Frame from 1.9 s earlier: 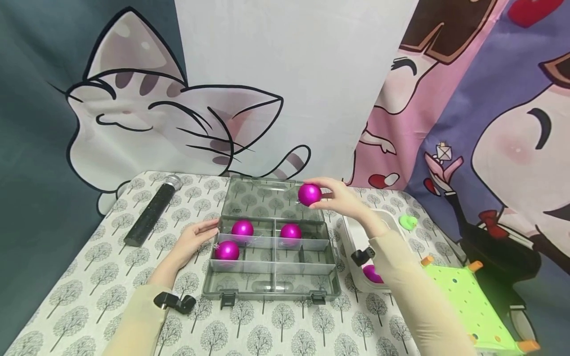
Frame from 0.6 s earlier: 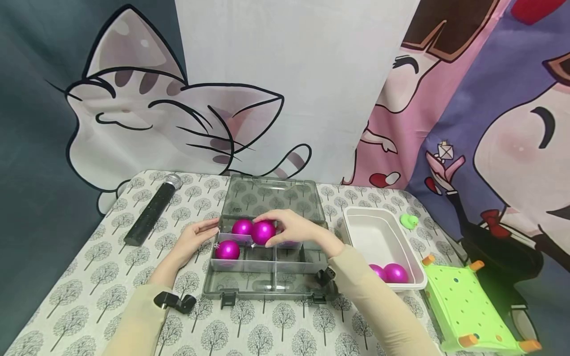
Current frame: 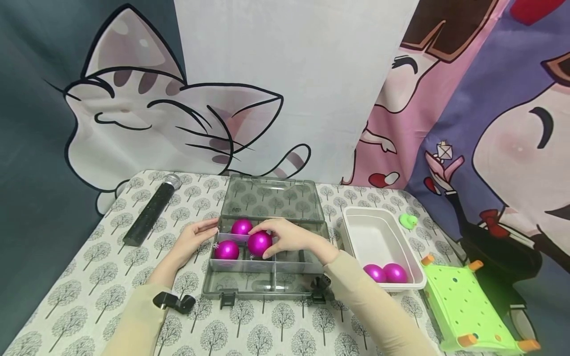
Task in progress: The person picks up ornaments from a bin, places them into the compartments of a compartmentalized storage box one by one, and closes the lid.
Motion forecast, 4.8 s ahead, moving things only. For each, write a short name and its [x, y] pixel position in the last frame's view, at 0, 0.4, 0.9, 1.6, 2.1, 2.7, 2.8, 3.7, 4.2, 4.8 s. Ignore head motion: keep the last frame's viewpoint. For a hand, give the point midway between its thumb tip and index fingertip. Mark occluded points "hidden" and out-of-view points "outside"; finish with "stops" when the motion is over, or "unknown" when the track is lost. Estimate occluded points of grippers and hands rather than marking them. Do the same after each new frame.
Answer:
right hand: [254, 248] [255, 251] [255, 252] [257, 245] [289, 226] [341, 232] [348, 236] [364, 264] [367, 272] [371, 280]

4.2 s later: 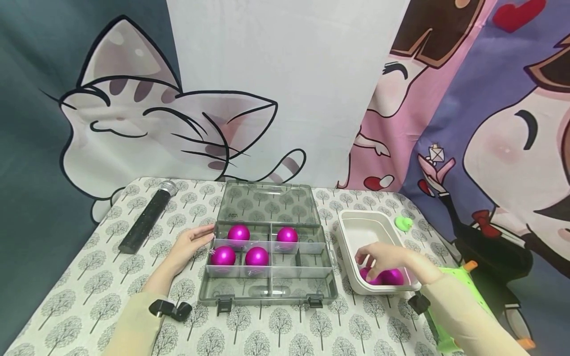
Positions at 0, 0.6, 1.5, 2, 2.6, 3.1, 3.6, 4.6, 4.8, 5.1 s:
magenta ball ornament: [371, 276] [369, 274] [369, 272] [363, 251] [355, 225] [327, 210] [299, 220] [286, 248] [285, 250] [285, 252]
right hand: [363, 275] [367, 283] [365, 280] [360, 254] [352, 226] [325, 210] [295, 221] [280, 251] [280, 255] [280, 257]

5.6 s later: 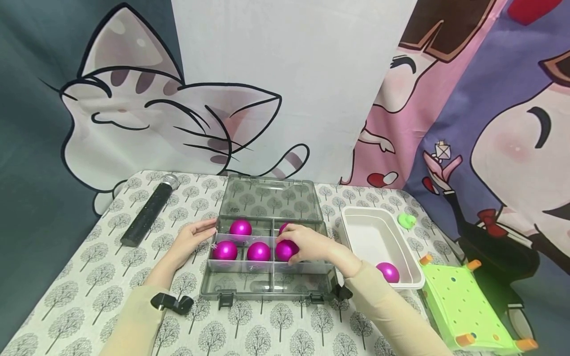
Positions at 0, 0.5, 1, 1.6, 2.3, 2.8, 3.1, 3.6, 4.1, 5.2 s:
right hand: [281, 255] [281, 253] [288, 235] [324, 219] [363, 232] [368, 246] [372, 256] [378, 272] [380, 277] [377, 273]

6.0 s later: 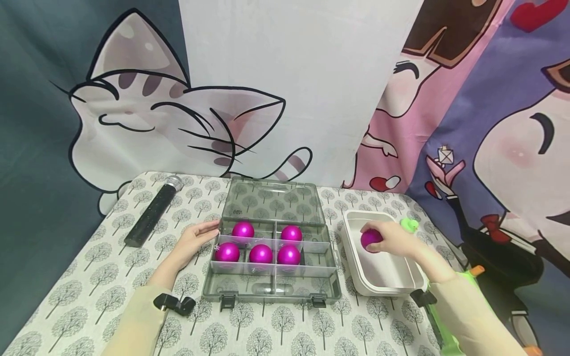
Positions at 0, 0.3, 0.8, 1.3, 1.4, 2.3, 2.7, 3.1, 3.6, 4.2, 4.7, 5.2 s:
magenta ball ornament: [372, 240] [361, 229] [340, 226] [322, 243] [322, 246] [320, 254] [319, 254] [320, 254] [317, 258] stops
right hand: [365, 242] [354, 231] [332, 227] [316, 248] [315, 250] [315, 261] [315, 261] [315, 260] [312, 257] [311, 239] [315, 204] [317, 187]

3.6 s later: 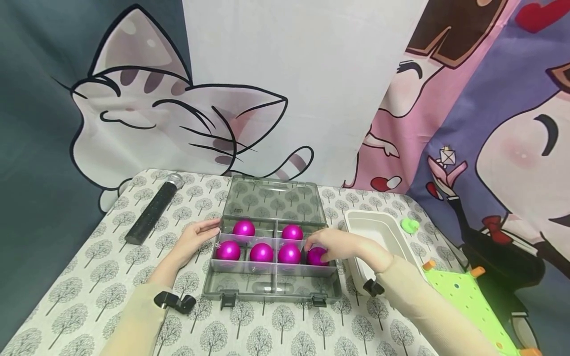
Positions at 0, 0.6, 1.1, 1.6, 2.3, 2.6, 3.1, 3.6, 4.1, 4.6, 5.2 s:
translucent gray storage box lid: [273, 200] [273, 200] [273, 200] [273, 200] [273, 200] [273, 200] [274, 200] [274, 200] [274, 197] [275, 190] [278, 182]
right hand: [313, 257] [312, 238] [316, 203] [319, 187] [319, 193] [317, 198] [318, 206] [319, 208] [317, 201] [322, 192] [329, 186]

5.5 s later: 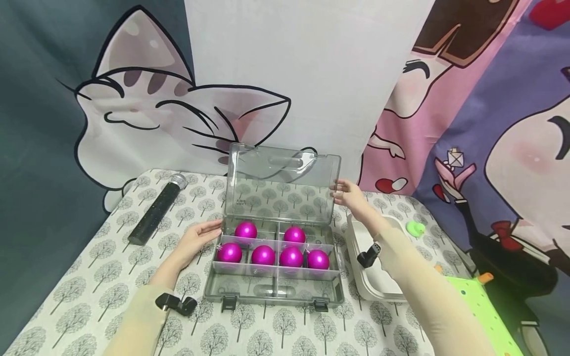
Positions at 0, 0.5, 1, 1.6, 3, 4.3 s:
translucent gray storage box lid: [281, 184] [283, 185] [282, 186] [282, 190] [280, 232] [275, 255]
left hand: [219, 226] [215, 207] [219, 194] [219, 197] [213, 221] [212, 235]
right hand: [334, 188] [338, 188] [341, 193] [344, 199] [345, 225] [339, 249]

